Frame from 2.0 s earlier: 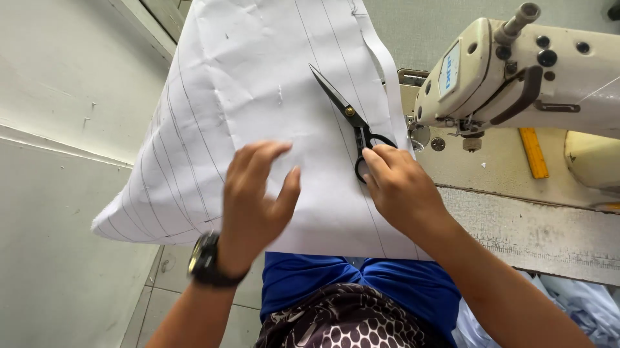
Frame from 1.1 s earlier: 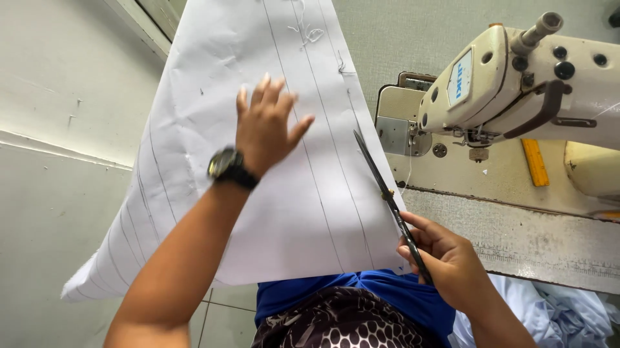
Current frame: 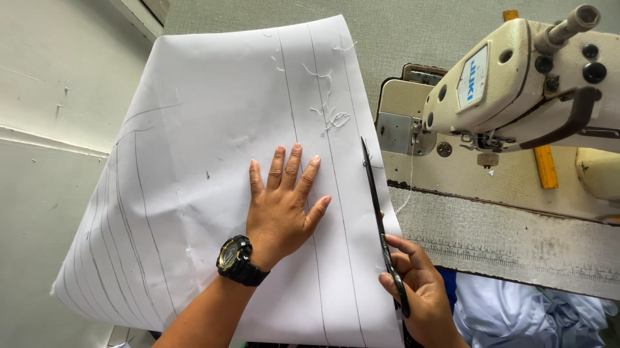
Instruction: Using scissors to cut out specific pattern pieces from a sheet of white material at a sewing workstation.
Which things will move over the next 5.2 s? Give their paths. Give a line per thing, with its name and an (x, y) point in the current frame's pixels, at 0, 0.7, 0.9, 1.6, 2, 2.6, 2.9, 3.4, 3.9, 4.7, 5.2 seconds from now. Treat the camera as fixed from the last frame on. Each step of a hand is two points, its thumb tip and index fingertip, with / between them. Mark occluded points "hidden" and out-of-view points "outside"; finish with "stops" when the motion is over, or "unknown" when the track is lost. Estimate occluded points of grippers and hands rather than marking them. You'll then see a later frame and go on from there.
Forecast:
black tailor's scissors: (380, 218) (379, 218) (379, 218) (375, 201) (375, 200) (372, 183) (372, 184) (367, 184) (369, 183) (369, 172) (368, 156)
white sheet with drawn pattern lines: (237, 193) (237, 195) (238, 195) (238, 196) (238, 196) (240, 198) (240, 197) (233, 199) (238, 215) (240, 221) (241, 221)
left hand: (328, 200)/(314, 158) (327, 200)/(315, 159) (327, 200)/(315, 159) (328, 203)/(316, 162) (328, 203)/(317, 162) (330, 205)/(318, 165) (330, 206)/(319, 164) (324, 95)/(315, 63) (331, 117)/(321, 83) (333, 125)/(324, 91) (334, 128)/(327, 96)
right hand: (383, 281)/(383, 240) (378, 278)/(382, 241) (379, 277)/(382, 241) (375, 256)/(377, 222) (374, 255)/(376, 220) (372, 237)/(374, 205) (368, 237)/(372, 204) (365, 236)/(368, 204) (369, 234)/(371, 205) (367, 221)/(371, 193) (365, 200)/(373, 175)

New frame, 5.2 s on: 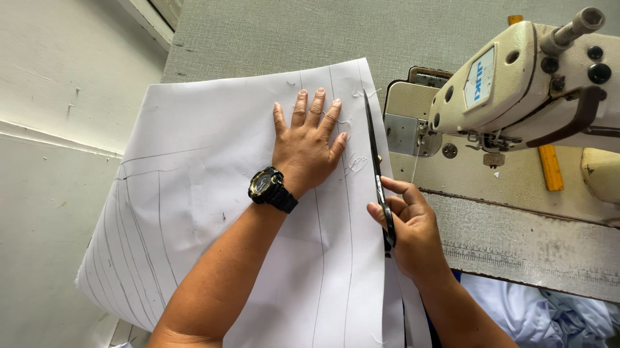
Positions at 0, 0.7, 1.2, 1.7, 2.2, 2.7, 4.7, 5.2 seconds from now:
black tailor's scissors: (377, 164) (373, 146) (373, 141) (371, 130) (373, 123) (361, 113) (352, 54) (352, 54)
narrow white offcut strip: (407, 285) (407, 285) (407, 285) (407, 285) (407, 285) (407, 285) hidden (547, 342)
right hand: (374, 208)/(382, 184) (370, 186)/(379, 163) (367, 180)/(378, 155) (366, 168)/(376, 146) (364, 158)/(375, 138) (352, 168)/(362, 131) unknown

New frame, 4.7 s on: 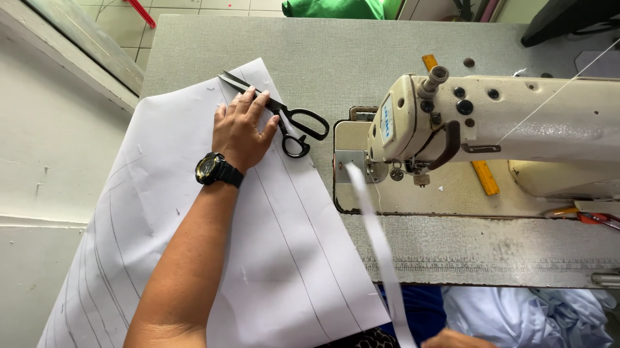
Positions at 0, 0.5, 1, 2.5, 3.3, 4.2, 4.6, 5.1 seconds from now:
black tailor's scissors: (274, 106) (274, 106) (274, 106) (311, 162) (329, 235) (354, 268) (357, 286) (336, 277)
white sheet with drawn pattern lines: (208, 222) (208, 222) (208, 222) (196, 239) (195, 192) (202, 163) (183, 149) (192, 169)
left hand: (277, 118)/(267, 92) (278, 123)/(267, 97) (283, 132)/(272, 105) (285, 235)/(256, 195) (301, 268)/(273, 222) (277, 139)/(240, 105) (246, 118)/(212, 88) (257, 141)/(224, 101)

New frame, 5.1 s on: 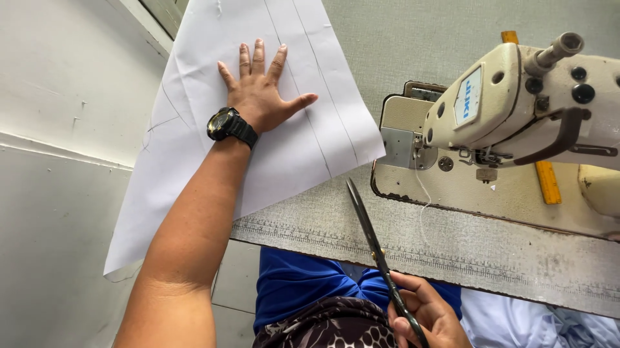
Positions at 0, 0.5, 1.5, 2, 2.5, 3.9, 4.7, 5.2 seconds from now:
black tailor's scissors: (379, 257) (366, 257) (369, 255) (387, 269) (384, 255) (371, 261) (368, 252) (368, 252)
white sheet with drawn pattern lines: (242, 116) (239, 114) (242, 117) (245, 119) (245, 125) (242, 132) stops
left hand: (314, 97)/(283, 48) (318, 104)/(289, 54) (323, 142)/(296, 69) (325, 142)/(296, 71) (326, 150)/(298, 78) (326, 153)/(297, 85) stops
right hand: (397, 318)/(389, 278) (380, 315)/(375, 275) (386, 316)/(379, 274) (422, 327)/(400, 289) (413, 313)/(394, 274) (389, 323)/(382, 279) (382, 316)/(377, 271) (381, 315)/(378, 270)

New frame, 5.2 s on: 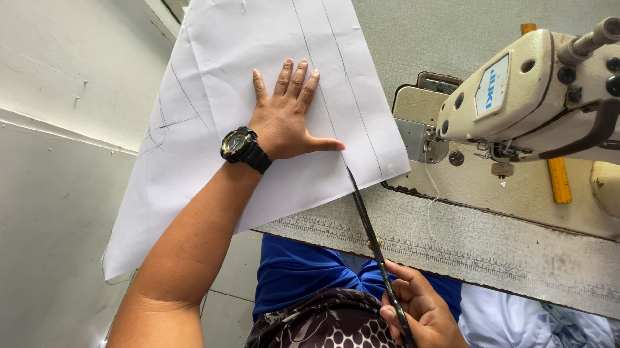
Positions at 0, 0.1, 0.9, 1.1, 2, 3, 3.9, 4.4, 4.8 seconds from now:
black tailor's scissors: (375, 246) (375, 246) (371, 243) (371, 244) (374, 244) (374, 240) stops
white sheet with drawn pattern lines: (255, 117) (255, 118) (259, 130) (259, 130) (264, 142) (271, 157) (273, 165) (274, 172) (273, 176)
right hand: (386, 310)/(384, 265) (386, 310)/(384, 266) (379, 306)/(379, 262) (377, 307)/(379, 264) (378, 307)/(382, 266) (379, 301)/(381, 258) (372, 295)/(375, 253) stops

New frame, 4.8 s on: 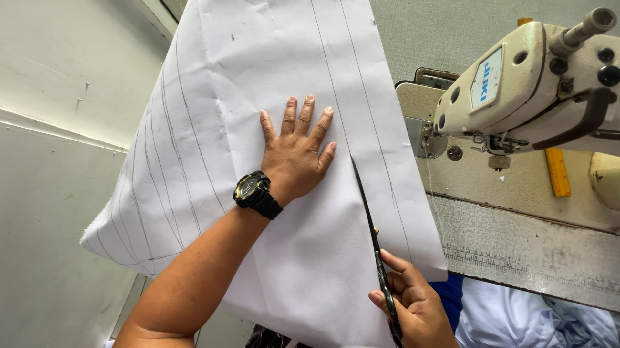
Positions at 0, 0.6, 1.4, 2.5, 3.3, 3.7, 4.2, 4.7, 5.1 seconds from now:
black tailor's scissors: (374, 236) (369, 222) (368, 221) (364, 214) (364, 200) (361, 193) (360, 183) (355, 164) (350, 139)
white sheet with drawn pattern lines: (276, 174) (278, 176) (273, 179) (270, 189) (272, 184) (268, 189) (269, 190) (270, 187) (270, 184)
left hand: (334, 145)/(327, 111) (337, 153)/(332, 119) (324, 141)/(312, 103) (327, 165)/(314, 126) (324, 101)/(309, 69) (324, 119)/(307, 86) (325, 119)/(309, 87) (320, 118)/(311, 88) (319, 119)/(310, 89)
right hand: (374, 297)/(379, 254) (365, 282)/(370, 241) (366, 278)/(371, 243) (358, 270)/(364, 234) (357, 252)/(365, 217) (358, 246)/(363, 212) (354, 231)/(361, 199) (349, 205)/(360, 179) (345, 176)/(355, 153)

